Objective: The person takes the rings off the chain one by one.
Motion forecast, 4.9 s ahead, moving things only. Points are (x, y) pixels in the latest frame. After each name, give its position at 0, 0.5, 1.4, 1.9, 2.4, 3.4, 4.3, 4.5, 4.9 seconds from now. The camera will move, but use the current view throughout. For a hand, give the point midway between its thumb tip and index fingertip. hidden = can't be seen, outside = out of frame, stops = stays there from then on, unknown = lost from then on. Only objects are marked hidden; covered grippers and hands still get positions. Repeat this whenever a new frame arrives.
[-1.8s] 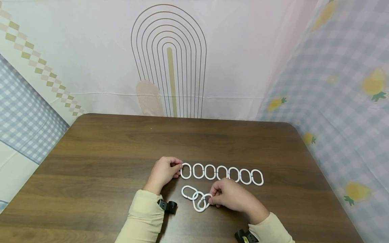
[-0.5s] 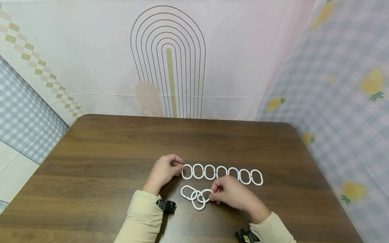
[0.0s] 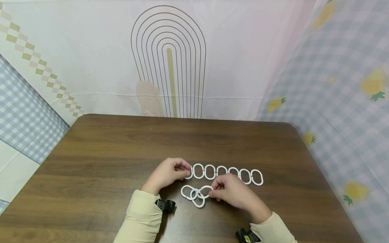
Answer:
left hand: (192, 172) (195, 182) (195, 190) (195, 190) (195, 188) stops
right hand: (212, 194) (211, 191) (211, 190) (211, 190) (209, 191) (208, 183) (209, 183) (211, 182) (211, 180)

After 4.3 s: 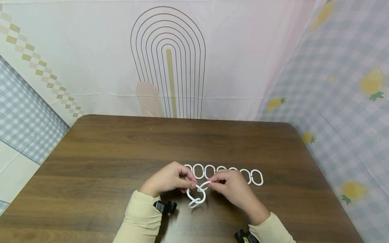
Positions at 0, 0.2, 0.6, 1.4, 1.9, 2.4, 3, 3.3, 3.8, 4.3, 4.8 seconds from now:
white plastic oval ring: (205, 186) (206, 185) (207, 185) (212, 186) (214, 185) (218, 183) (221, 182) stops
right hand: (209, 183) (210, 183) (211, 181) (213, 179) (216, 177) (219, 176) (222, 175) (223, 176) stops

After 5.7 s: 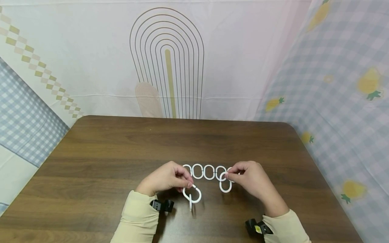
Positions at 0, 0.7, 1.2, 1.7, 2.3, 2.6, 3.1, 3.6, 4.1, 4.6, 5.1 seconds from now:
white plastic oval ring: (226, 182) (227, 183) (228, 183) (229, 183) (232, 182) (233, 182) (235, 180) (236, 178) (240, 176) (242, 175) (244, 175)
right hand: (228, 176) (230, 176) (230, 177) (232, 176) (234, 176) (235, 176) (238, 174) (239, 173) (241, 170) stops

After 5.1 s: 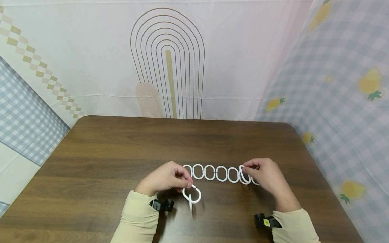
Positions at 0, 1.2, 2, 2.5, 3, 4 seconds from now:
white plastic oval ring: (245, 175) (248, 173) (250, 173) (251, 173) (253, 173) (255, 173)
right hand: (243, 168) (246, 167) (247, 167) (249, 167) (250, 167) (253, 167)

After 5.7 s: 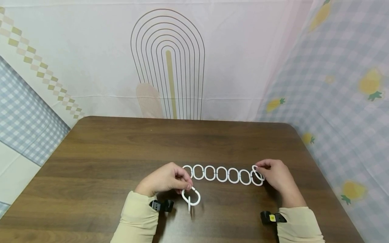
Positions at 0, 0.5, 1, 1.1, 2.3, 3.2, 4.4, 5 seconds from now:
white plastic oval ring: (258, 173) (259, 174) (262, 174) (262, 174) (266, 176) stops
right hand: (258, 167) (259, 168) (262, 168) (263, 169) (268, 171) (270, 172) (263, 169) (255, 169)

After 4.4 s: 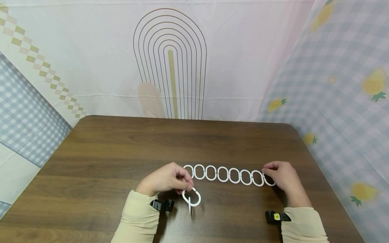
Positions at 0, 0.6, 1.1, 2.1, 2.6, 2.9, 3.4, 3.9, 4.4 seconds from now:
right hand: (264, 170) (257, 169) (247, 171) (231, 177) (224, 180) (219, 183) (212, 188) (203, 194) (196, 197)

